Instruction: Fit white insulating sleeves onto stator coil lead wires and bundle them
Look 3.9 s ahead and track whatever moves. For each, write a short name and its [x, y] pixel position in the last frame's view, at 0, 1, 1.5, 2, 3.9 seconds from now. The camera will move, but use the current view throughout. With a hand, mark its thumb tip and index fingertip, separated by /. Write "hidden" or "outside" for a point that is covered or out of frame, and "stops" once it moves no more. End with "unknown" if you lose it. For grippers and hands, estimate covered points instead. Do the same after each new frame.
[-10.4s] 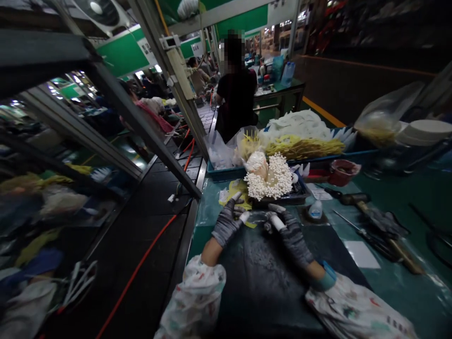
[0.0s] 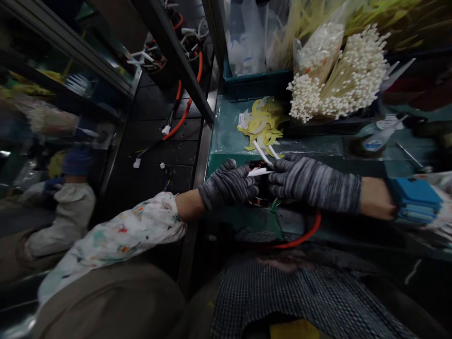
stator with white-sleeved leads and orange cable: [263, 186] [256, 179] [259, 180] [265, 183] [265, 186]
curved green circuit board: [276, 217] [346, 202] [348, 196] [320, 169] [311, 186]
right hand: [265, 188]/[264, 191] [338, 209]/[338, 205] [335, 198]/[340, 192] [318, 173]/[298, 165] [308, 195]/[304, 185]

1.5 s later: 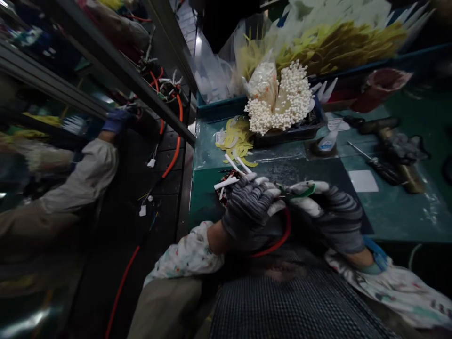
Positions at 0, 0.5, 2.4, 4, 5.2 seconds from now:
stator with white-sleeved leads and orange cable: [237, 188] [237, 190] [238, 193] [253, 213] [265, 204]
curved green circuit board: [301, 192] [277, 172] [271, 188] [254, 226] [259, 221]
left hand: [282, 200]/[279, 190] [201, 152]/[212, 150] [251, 224]/[251, 202] [252, 226]/[242, 193] [269, 214]/[253, 187]
right hand: [292, 195]/[295, 189] [276, 175]/[261, 171] [270, 196]/[267, 188] [265, 216]/[254, 201] [278, 211]/[267, 182]

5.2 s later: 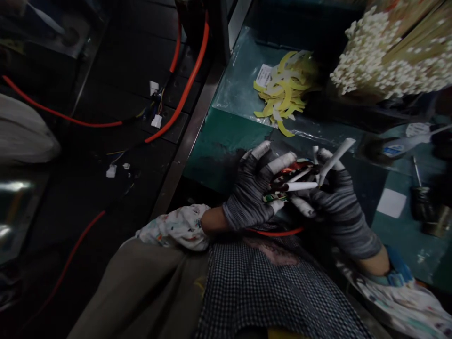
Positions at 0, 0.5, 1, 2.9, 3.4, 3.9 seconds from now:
stator with white-sleeved leads and orange cable: [291, 184] [296, 175] [272, 154] [267, 154] stops
curved green circuit board: [272, 198] [272, 189] [276, 165] hidden hidden hidden
left hand: [284, 196]/[291, 160] [282, 191]/[297, 149] [259, 159]/[266, 139] [274, 176]/[271, 170] [277, 178]/[272, 166] [274, 179]/[277, 167]
right hand: [291, 196]/[306, 161] [288, 187]/[303, 161] [289, 147]/[282, 142] [276, 161]/[272, 153] [286, 163]/[281, 159] [277, 181]/[270, 176]

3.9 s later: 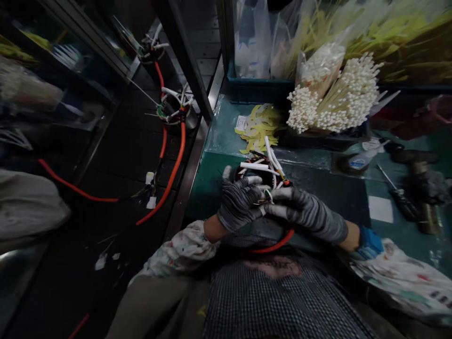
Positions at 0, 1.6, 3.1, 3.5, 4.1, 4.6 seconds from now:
curved green circuit board: hidden [270, 190] [274, 184] [275, 184] [277, 174] [277, 173]
white cable tie: [269, 196] [293, 183] [297, 164] stops
white cable tie: hidden hidden [285, 213] [276, 212] [264, 196] [267, 204]
left hand: [269, 204]/[268, 193] [255, 201]/[253, 197] [265, 202]/[257, 194] stops
right hand: [270, 207]/[264, 203] [291, 167]/[282, 162] [337, 238]/[345, 234] [299, 229]/[280, 222] [271, 179]/[262, 181] [269, 198]/[261, 199]

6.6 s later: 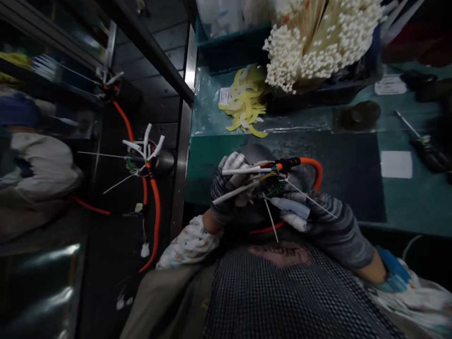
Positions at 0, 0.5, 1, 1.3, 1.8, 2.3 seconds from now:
stator with white-sleeved leads and orange cable: [256, 181] [259, 177] [263, 172] [271, 169] [280, 156] [289, 148]
white cable tie: [309, 198] [307, 191] [305, 183] [313, 174] [319, 158] hidden
white cable tie: [271, 220] [276, 217] [282, 213] [290, 211] [309, 203] [316, 196]
small glue bottle: [291, 207] [289, 201] [299, 196] [316, 190] [331, 174] [329, 165]
right hand: [285, 209]/[276, 198] [282, 203]/[278, 195] [295, 196]/[291, 197] [305, 191]/[304, 186] [318, 175]/[314, 165] [319, 169]/[316, 162]

